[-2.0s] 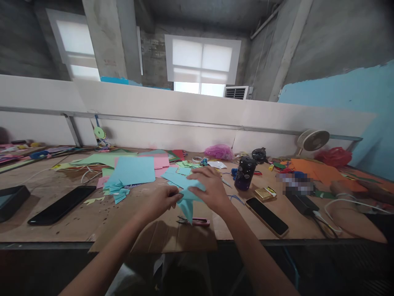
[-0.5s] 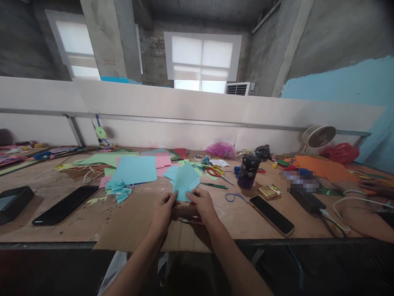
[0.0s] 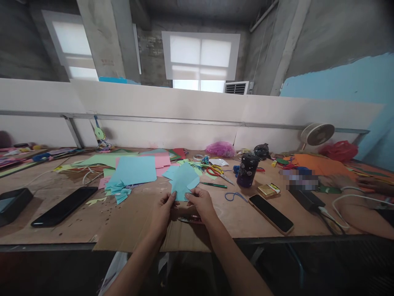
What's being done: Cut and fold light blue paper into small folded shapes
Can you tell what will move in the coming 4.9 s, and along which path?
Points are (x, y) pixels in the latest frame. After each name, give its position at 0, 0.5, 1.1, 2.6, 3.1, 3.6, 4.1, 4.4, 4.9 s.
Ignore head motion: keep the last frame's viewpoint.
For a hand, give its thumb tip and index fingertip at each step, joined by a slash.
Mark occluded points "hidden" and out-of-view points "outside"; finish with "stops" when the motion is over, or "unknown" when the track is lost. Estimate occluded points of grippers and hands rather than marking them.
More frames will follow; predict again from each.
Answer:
light blue folded paper: (183, 181) (185, 182) (186, 184) (184, 186) (181, 185) (181, 185) (176, 182) stops
left hand: (178, 193)/(176, 201) (178, 193)/(176, 201) (180, 194)/(178, 201) (182, 196)/(183, 196) (179, 194)/(180, 195) (181, 196)/(181, 195) (178, 194)/(177, 194) (178, 193)/(176, 194) (177, 193)/(175, 196)

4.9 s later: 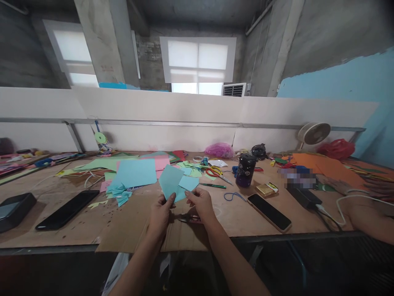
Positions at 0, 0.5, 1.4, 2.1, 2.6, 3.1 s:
light blue folded paper: (172, 183) (172, 184) (179, 187) (192, 185) (191, 184) (187, 186)
left hand: (176, 194)/(174, 197) (176, 194)/(175, 197) (181, 198)/(180, 198) (178, 195)/(178, 205) stops
right hand: (186, 192)/(189, 198) (192, 186)/(195, 195) (184, 195)/(186, 193) (191, 190)/(193, 195) stops

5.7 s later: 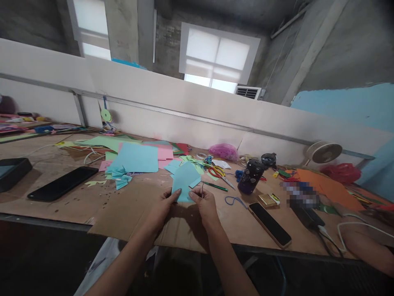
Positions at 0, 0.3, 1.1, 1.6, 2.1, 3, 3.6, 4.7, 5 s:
light blue folded paper: (185, 182) (185, 181) (185, 182) (183, 181) (180, 178) (182, 179) (179, 174) (178, 178) (177, 177)
small red thread snips: (201, 192) (203, 192) (203, 192) (202, 191) (201, 193) (202, 190) (200, 191) (212, 207) (203, 198)
right hand: (190, 193)/(191, 194) (190, 193)/(192, 195) (191, 193)/(191, 194) (190, 194)/(190, 197) (189, 194)/(190, 197) (191, 191)/(193, 191) (184, 193)/(186, 193) (204, 210)/(202, 215) (203, 198)/(196, 201)

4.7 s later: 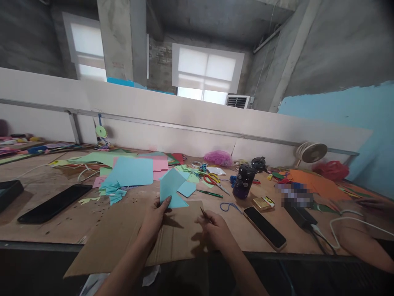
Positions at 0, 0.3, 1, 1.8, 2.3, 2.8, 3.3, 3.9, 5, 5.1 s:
small red thread snips: (205, 215) (197, 207) (191, 209) (190, 209) (189, 208) (189, 208) (189, 207) (190, 208) (189, 206) (189, 205)
left hand: (173, 196)/(173, 201) (172, 197)/(173, 202) (174, 197)/(175, 203) (175, 198)/(175, 203) (174, 198)/(175, 204) (175, 199)/(176, 205) (175, 199)/(176, 205) (175, 200)/(176, 206) stops
right hand: (198, 218)/(197, 224) (197, 206)/(191, 210) (194, 209)/(188, 217) (194, 209)/(187, 219) (193, 209)/(187, 219) (193, 208)/(187, 218) (193, 208)/(187, 218) (193, 208)/(188, 219) (192, 208)/(190, 220) (192, 207)/(193, 221)

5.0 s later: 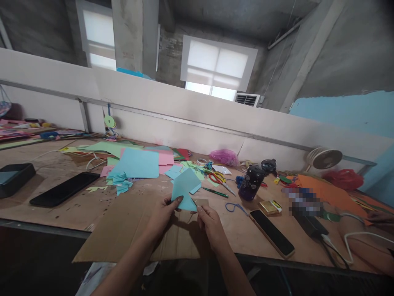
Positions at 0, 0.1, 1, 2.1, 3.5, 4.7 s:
light blue folded paper: (185, 189) (185, 190) (186, 190) (182, 187) (196, 186) (181, 192)
small red thread snips: (195, 203) (195, 203) (195, 202) (205, 196) (207, 200) (206, 201)
left hand: (183, 197)/(182, 205) (184, 197)/(183, 205) (184, 199)/(186, 204) (181, 195)/(180, 202) (178, 194)/(185, 185) (176, 199)/(174, 204)
right hand: (199, 205)/(196, 218) (198, 205)/(199, 219) (197, 204)/(200, 218) (204, 199)/(202, 205) (194, 195)/(197, 192) (206, 204)/(199, 204)

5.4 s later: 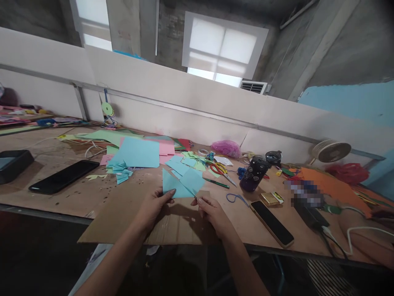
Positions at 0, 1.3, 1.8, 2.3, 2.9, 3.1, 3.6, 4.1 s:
light blue folded paper: (182, 183) (184, 185) (185, 185) (186, 186) (186, 187) stops
left hand: (176, 190)/(173, 196) (178, 191)/(173, 198) (179, 192)/(174, 200) (179, 193)/(175, 201) (180, 194)/(176, 203) (180, 194)/(176, 202) (180, 195)/(177, 200) (181, 195)/(176, 204)
right hand: (199, 198)/(193, 205) (198, 200)/(193, 208) (198, 199)/(193, 207) (197, 199)/(192, 207) (197, 197)/(194, 208) (197, 198)/(194, 209) (196, 198)/(195, 210) (195, 197)/(196, 214)

